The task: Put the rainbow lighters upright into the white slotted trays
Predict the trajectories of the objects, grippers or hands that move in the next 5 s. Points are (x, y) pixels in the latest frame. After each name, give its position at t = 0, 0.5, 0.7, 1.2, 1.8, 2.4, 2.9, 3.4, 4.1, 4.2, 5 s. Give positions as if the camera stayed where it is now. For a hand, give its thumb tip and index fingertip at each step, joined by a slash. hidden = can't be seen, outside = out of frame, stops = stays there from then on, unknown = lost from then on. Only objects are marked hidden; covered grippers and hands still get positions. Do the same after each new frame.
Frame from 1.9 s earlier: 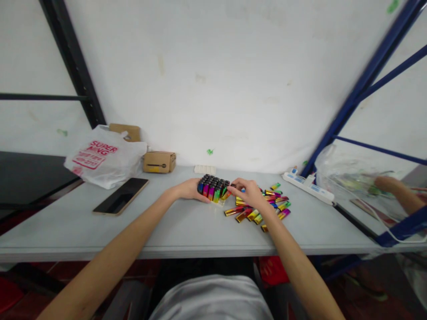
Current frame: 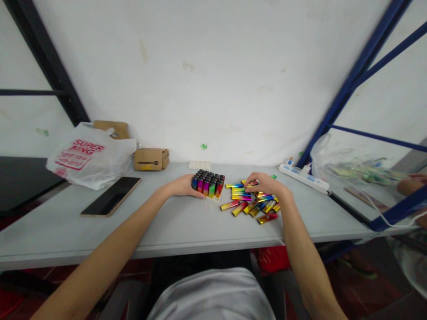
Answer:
blue and gold lighter: (250, 184) (238, 179) (236, 172) (234, 169) (232, 176) (231, 175) (221, 189) (219, 191) stops
right hand: (247, 191)/(245, 189) (241, 184)/(240, 183) (242, 173)/(238, 173) (233, 161)/(230, 164) (225, 171)/(230, 183) (225, 173)/(225, 178) (217, 190)/(220, 187) (216, 193)/(217, 186) (225, 173)/(223, 173) (222, 167)/(221, 171) (209, 168)/(209, 169)

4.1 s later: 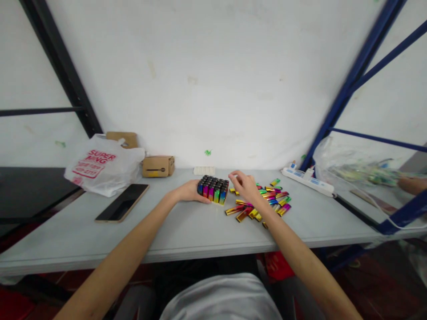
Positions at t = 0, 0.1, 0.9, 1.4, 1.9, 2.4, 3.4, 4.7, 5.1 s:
white tray full of rainbow lighters: (213, 190) (213, 191) (212, 190) (211, 180) (213, 166) stops
white slotted tray: (204, 171) (204, 171) (204, 171) (251, 157) (247, 161) (212, 192) (220, 196) (223, 193) (223, 193)
blue and gold lighter: (222, 196) (222, 196) (222, 196) (221, 182) (221, 167) stops
blue and gold lighter: hidden hidden hidden (238, 190) (238, 190) (238, 185) (238, 175) (233, 176) (213, 180)
left hand: (210, 203)/(211, 188) (210, 204)/(210, 189) (209, 203)/(209, 190) (210, 190)/(206, 182) (214, 174)/(200, 167) (202, 182)/(194, 185) (211, 207)/(212, 189) (214, 203)/(209, 191) (215, 201)/(212, 187)
right hand: (229, 178)/(228, 178) (226, 173)/(225, 177) (214, 174)/(213, 175) (261, 167)/(261, 168) (259, 171)/(258, 170) (226, 194)/(223, 193) (237, 173)/(238, 173) (230, 175)/(228, 181) (210, 174)/(214, 178)

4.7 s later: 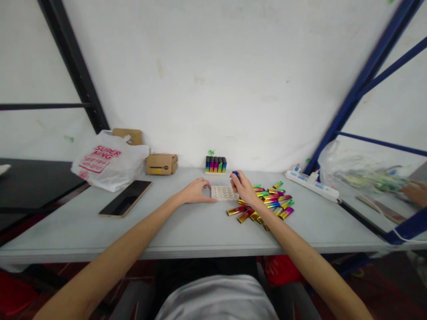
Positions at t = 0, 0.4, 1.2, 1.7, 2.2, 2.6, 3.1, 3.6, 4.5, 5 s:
blue and gold lighter: (236, 176) (215, 179) stops
green and gold lighter: hidden hidden hidden (251, 187) (237, 185) (225, 185) (225, 179) (226, 175) (229, 183) (225, 181)
right hand: (233, 175)/(231, 181) (212, 174)/(216, 177) (227, 175)/(228, 170) (250, 189)/(248, 189) (233, 185)/(232, 186) (225, 190)/(222, 183) (221, 181)/(223, 181) (222, 175)/(223, 182) (222, 182)/(227, 189) (220, 181)/(221, 185)

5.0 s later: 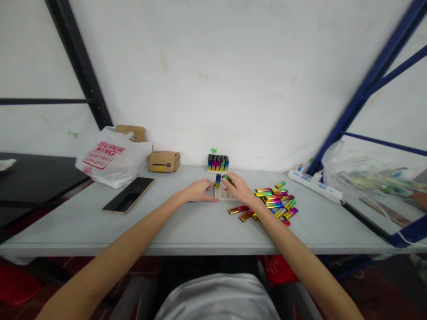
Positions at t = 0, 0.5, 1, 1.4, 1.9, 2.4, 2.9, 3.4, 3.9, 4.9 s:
green and gold lighter: (228, 180) (220, 184) (216, 183) stops
red and gold lighter: hidden hidden hidden hidden hidden (263, 182) (232, 182) (229, 181) (234, 183) (226, 184)
right hand: (223, 180)/(223, 183) (220, 183)/(222, 187) (215, 184)/(218, 180) (217, 185)/(221, 186) (249, 183)/(247, 182) (255, 184)/(254, 184) (223, 183)/(228, 185) (223, 181)/(225, 186) (225, 179)/(232, 189) (221, 182)/(223, 183)

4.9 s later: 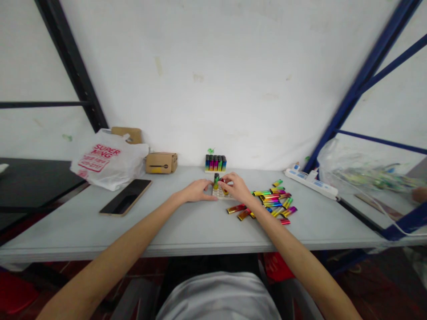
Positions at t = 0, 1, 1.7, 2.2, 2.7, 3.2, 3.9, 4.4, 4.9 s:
white slotted tray: (224, 193) (223, 193) (226, 192) (225, 192) (220, 189) (218, 188) (217, 186) (223, 189) (223, 189)
red and gold lighter: (236, 209) (236, 209) (236, 209) (236, 209) (231, 200) (232, 199) (233, 192) (231, 185) (229, 178)
left hand: (218, 200)/(214, 188) (217, 200)/(212, 190) (217, 199)/(212, 189) (217, 199)/(212, 189) (212, 197)/(206, 188) (211, 196)/(203, 188) (209, 195)/(203, 187) (216, 198)/(208, 190) (217, 198)/(207, 190)
right hand: (219, 182)/(221, 183) (214, 184)/(217, 182) (272, 182)/(270, 181) (260, 181)/(261, 177) (238, 200)/(232, 191) (248, 186)/(249, 184) (231, 192)/(229, 191) unknown

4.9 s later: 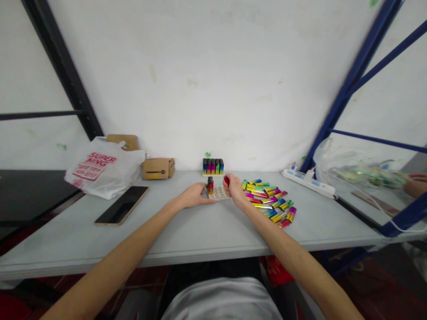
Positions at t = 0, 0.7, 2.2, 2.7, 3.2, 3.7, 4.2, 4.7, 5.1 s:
red and gold lighter: (227, 181) (220, 185) (211, 190) stops
green and gold lighter: hidden hidden (248, 182) (237, 182) (237, 174) (229, 175) (229, 183) (225, 179) (216, 190)
right hand: (226, 172)/(228, 185) (215, 182)/(219, 184) (239, 181)/(242, 178) (239, 183)/(236, 174) (232, 176)/(232, 169) (224, 174)/(223, 180) (223, 180)/(228, 189) (220, 179)/(220, 182) (215, 188)/(219, 193)

